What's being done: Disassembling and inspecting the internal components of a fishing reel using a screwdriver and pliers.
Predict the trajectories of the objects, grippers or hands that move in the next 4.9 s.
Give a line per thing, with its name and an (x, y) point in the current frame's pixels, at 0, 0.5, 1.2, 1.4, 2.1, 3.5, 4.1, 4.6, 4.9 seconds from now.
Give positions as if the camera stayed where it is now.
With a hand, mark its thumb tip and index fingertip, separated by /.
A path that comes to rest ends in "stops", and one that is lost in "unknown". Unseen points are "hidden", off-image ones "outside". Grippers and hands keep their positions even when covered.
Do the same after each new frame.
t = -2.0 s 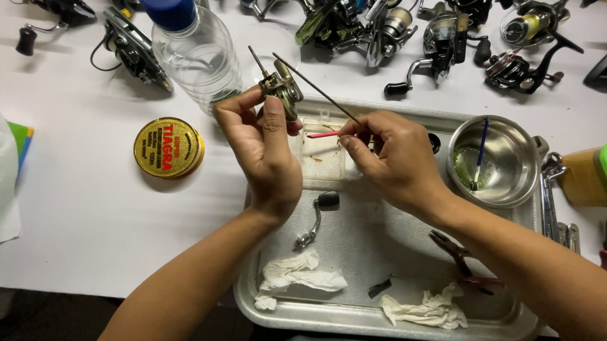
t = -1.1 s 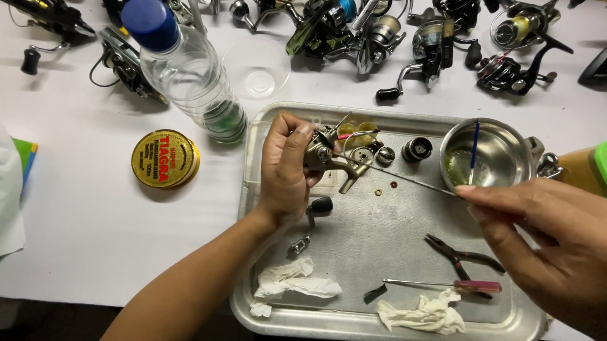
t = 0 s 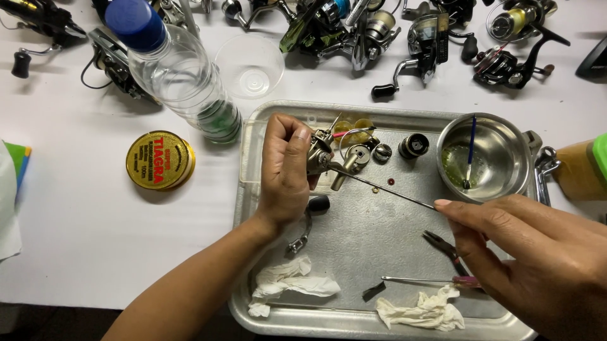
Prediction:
bronze fishing reel body: (320, 156) (327, 157) (338, 150) (330, 146) (326, 163) (334, 177) (337, 152) (354, 173) (357, 176)
long screwdriver with red and clear handle: (429, 207) (430, 206) (422, 212) (420, 199) (463, 205) (440, 240) (481, 202) (486, 227) (484, 230)
left hand: (303, 131)/(304, 141) (311, 134)/(312, 139) (322, 147)/(317, 146) (311, 139)/(312, 136) (308, 140)/(307, 148) (311, 176)/(283, 156) (316, 137)/(322, 134) (334, 167)/(332, 156) (342, 176)/(333, 161)
right hand: (457, 222)/(439, 203) (453, 225)/(442, 205) (443, 228)/(429, 208) (451, 235)/(431, 197) (494, 224)/(486, 207) (474, 292)/(457, 238) (512, 236)/(502, 207) (526, 252)/(520, 234) (530, 254)/(522, 234)

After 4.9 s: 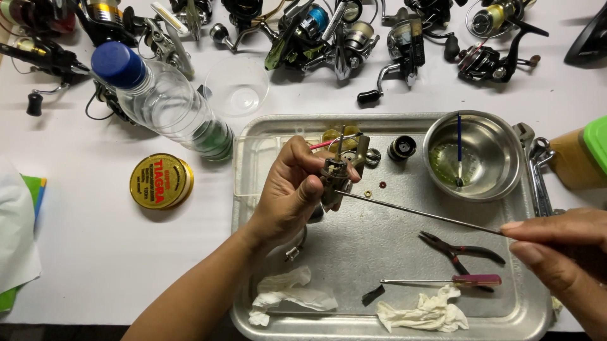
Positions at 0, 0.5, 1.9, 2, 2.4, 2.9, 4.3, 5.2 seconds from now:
bronze fishing reel body: (335, 182) (339, 184) (310, 161) (308, 162) (312, 167) (325, 176) (308, 152) (323, 168)
long screwdriver with red and clear handle: (469, 225) (471, 222) (446, 233) (445, 236) (442, 233) stops
short screwdriver with magenta handle: (448, 281) (448, 281) (448, 281) (448, 281) (440, 288) (454, 251) (399, 251) (401, 267)
left hand: (317, 183)/(313, 169) (323, 189)/(315, 173) (295, 153)/(291, 145) (293, 153)/(291, 145) (298, 154)/(296, 151) (310, 166)/(308, 160) (294, 149)/(293, 134) (309, 167)/(300, 153)
right hand: (519, 247)/(510, 227) (521, 236)/(508, 225) (467, 240)/(462, 231) (466, 240)/(462, 232) (448, 292)/(457, 283) (488, 260)/(463, 246) (403, 252)/(412, 254) (458, 246)/(462, 231)

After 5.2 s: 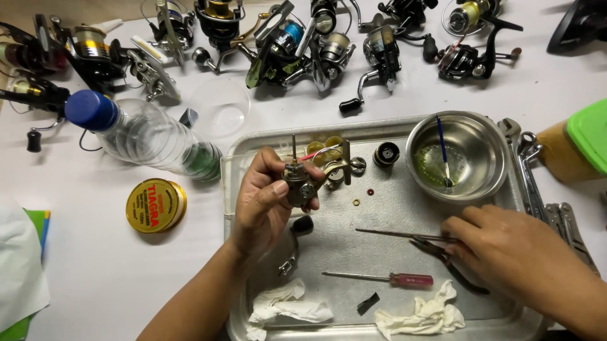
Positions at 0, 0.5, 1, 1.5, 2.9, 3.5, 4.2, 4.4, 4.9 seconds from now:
bronze fishing reel body: (301, 187) (313, 193) (324, 199) (327, 199) (334, 203) (331, 195) (324, 184) (323, 184) (319, 180)
long screwdriver with red and clear handle: (432, 238) (447, 230) (439, 226) (439, 225) (444, 229) (448, 231) (445, 211) (446, 208) (452, 206)
left hand: (285, 187)/(277, 173) (301, 200)/(292, 184) (312, 209)/(301, 192) (316, 211)/(306, 192) (325, 222)/(314, 205) (321, 214)/(306, 202) (317, 205)/(302, 194) (317, 202)/(301, 193) (313, 198)/(296, 189)
right hand: (449, 248)/(453, 234) (477, 244)/(470, 237) (476, 243)/(456, 224) (476, 241)/(456, 222) (475, 231)/(455, 240) (484, 249)/(466, 237) (480, 232)/(473, 211) (480, 225)/(483, 227) (476, 224)/(475, 219)

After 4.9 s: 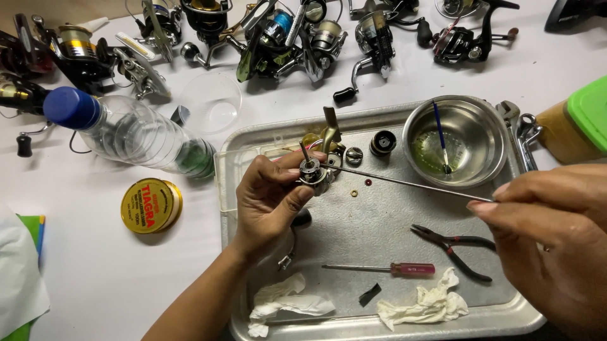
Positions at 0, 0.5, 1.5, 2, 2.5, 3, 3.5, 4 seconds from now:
bronze fishing reel body: (313, 172) (303, 164) (282, 160) stops
long screwdriver with red and clear handle: (451, 193) (440, 172) (399, 164) (394, 166) (383, 169) (378, 172) (378, 173) (371, 164)
left hand: (308, 191)/(289, 182) (297, 178)/(278, 173) (278, 173)/(261, 166) (278, 173)/(261, 165) (276, 173)/(260, 164) (275, 175)/(261, 164) stops
right hand: (475, 210)/(474, 206) (458, 185)/(473, 164) (417, 170)/(428, 155) (405, 173)/(410, 152) (391, 169)/(402, 162) (385, 174)/(389, 173) (381, 173)/(394, 174) (379, 179)/(371, 175)

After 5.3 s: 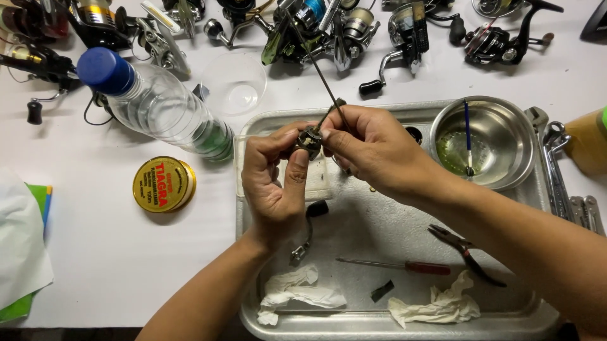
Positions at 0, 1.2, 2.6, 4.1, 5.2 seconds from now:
bronze fishing reel body: (309, 141) (277, 131) (258, 130) (296, 140) (342, 182)
long screwdriver with red and clear handle: (337, 106) (383, 137) (410, 241) stops
short screwdriver with magenta handle: (400, 266) (400, 266) (400, 266) (402, 264) (461, 191)
left hand: (302, 154)/(295, 140) (267, 142)/(260, 125) (249, 139)/(241, 131) (280, 143)/(270, 134) (324, 180)/(316, 166)
right hand: (321, 132)/(323, 143) (378, 162)/(369, 182) (306, 191)/(306, 197) (417, 274)/(420, 260) (497, 203)/(475, 180)

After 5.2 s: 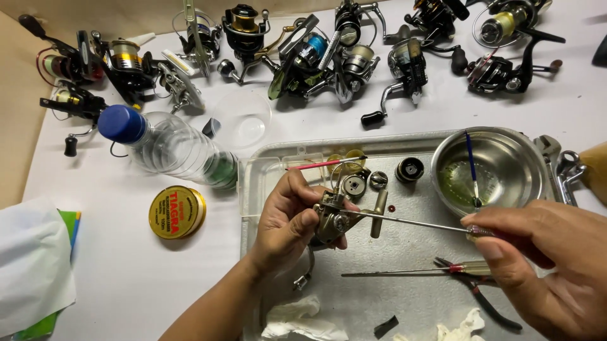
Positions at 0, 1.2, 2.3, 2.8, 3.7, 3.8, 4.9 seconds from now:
bronze fishing reel body: (334, 218) (346, 220) (344, 217) (345, 216) (346, 218) (346, 215) (338, 213)
short screwdriver with magenta handle: (455, 229) (453, 249) (457, 250) (459, 250) (454, 238) (454, 237) (447, 235)
left hand: (315, 217)/(310, 201) (333, 235)/(321, 214) (334, 234)/(319, 215) (335, 233)/(320, 216) (348, 238)/(328, 227) (346, 237)/(327, 224) (322, 216)/(311, 206)
right hand: (485, 247)/(466, 220) (478, 258)/(461, 242) (479, 262)/(464, 238) (479, 262)/(467, 242) (472, 247)/(456, 238) (468, 248)/(457, 238) (461, 254)/(464, 229)

